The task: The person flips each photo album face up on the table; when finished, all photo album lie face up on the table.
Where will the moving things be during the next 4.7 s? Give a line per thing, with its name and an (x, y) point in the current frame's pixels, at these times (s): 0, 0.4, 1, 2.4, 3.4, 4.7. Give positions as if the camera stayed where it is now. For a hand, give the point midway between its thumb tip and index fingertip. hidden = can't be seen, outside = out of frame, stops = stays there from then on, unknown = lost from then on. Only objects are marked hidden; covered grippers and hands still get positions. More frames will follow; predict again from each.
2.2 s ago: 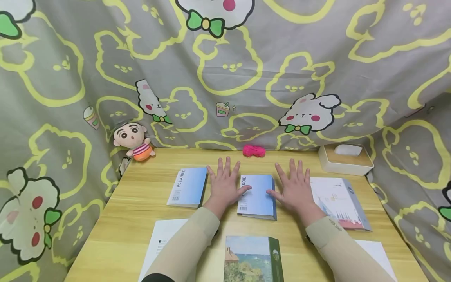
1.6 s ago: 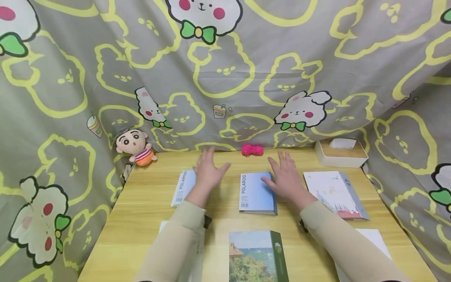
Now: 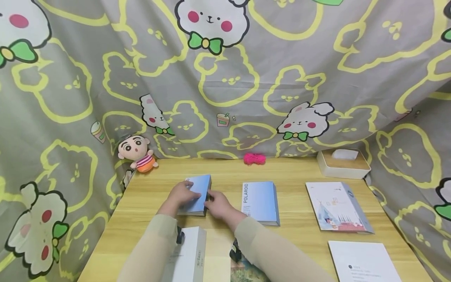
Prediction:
blue Polaroid photo album: (195, 194) (197, 194) (204, 191) (201, 191) (204, 194) (202, 198)
left hand: (195, 189) (197, 188) (205, 183) (201, 182) (195, 186) (212, 183)
right hand: (206, 197) (207, 195) (210, 190) (206, 197) (209, 199) (249, 184)

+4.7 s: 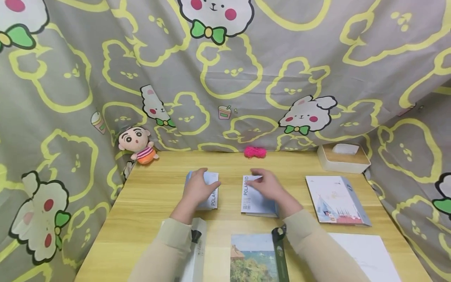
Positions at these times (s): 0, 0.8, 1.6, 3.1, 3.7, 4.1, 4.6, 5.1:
blue Polaroid photo album: (259, 196) (260, 194) (263, 192) (264, 188) (261, 188) (260, 187) (256, 187) (256, 188)
left hand: (213, 176) (254, 193) (259, 192) (264, 181) (261, 181) (258, 182) (255, 181) (250, 183)
right hand: (250, 177) (276, 192) (278, 188) (274, 183) (270, 183) (267, 191) (266, 193) (266, 195)

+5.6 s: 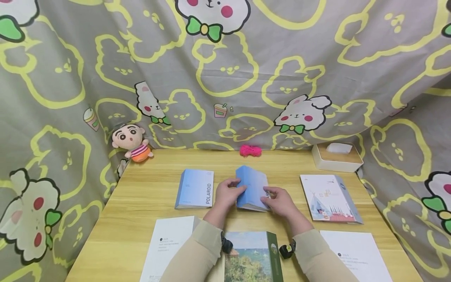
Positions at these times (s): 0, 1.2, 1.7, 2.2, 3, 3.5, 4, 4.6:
left hand: (244, 185) (284, 168) (326, 201) (333, 204) (337, 210) (333, 196) (334, 189) (337, 189)
right hand: (263, 194) (307, 181) (341, 193) (347, 196) (347, 185) (345, 186) (350, 183) (339, 184)

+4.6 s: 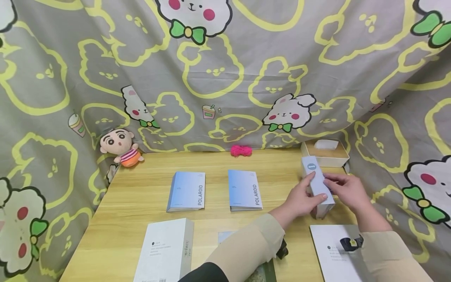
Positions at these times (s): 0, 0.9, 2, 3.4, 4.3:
castle illustration photo album: (317, 186) (313, 190) (310, 192) stops
white photo album with text: (165, 251) (165, 251) (165, 251) (170, 254) (182, 250)
left hand: (323, 184) (314, 188) (271, 188) (167, 247) (175, 240)
right hand: (326, 179) (326, 192) (309, 189) (187, 256) (189, 243)

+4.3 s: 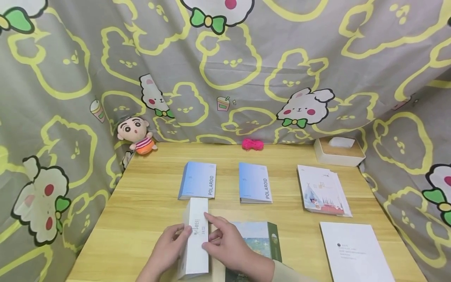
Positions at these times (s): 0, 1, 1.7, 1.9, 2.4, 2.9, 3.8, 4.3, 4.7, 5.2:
white photo album with text: (195, 237) (188, 235) (181, 237) (184, 238) (183, 240) stops
green landscape painting photo album: (254, 248) (254, 248) (254, 248) (254, 248) (254, 248) (254, 248) (254, 250) (260, 250) (267, 248) (270, 247)
left hand: (187, 227) (194, 221) (184, 222) (182, 223) (170, 226) (167, 231) (238, 243) (254, 255) (260, 249) (258, 246)
right hand: (201, 231) (198, 233) (198, 243) (198, 244) (197, 246) (197, 257) (276, 237) (275, 240) (282, 233) (286, 229)

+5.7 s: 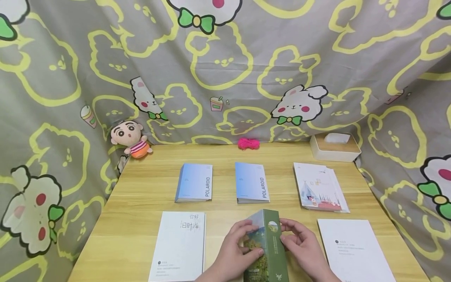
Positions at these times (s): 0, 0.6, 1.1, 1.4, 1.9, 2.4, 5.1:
green landscape painting photo album: (266, 247) (266, 246) (259, 245) (253, 245) (257, 246) (256, 250) (255, 242)
white photo album with text: (354, 251) (354, 251) (354, 251) (354, 251) (354, 251) (354, 251) (365, 247)
left hand: (263, 240) (265, 238) (262, 235) (259, 232) (252, 230) (245, 239) (351, 242)
right hand: (281, 230) (277, 231) (271, 228) (264, 233) (267, 236) (269, 239) (382, 233)

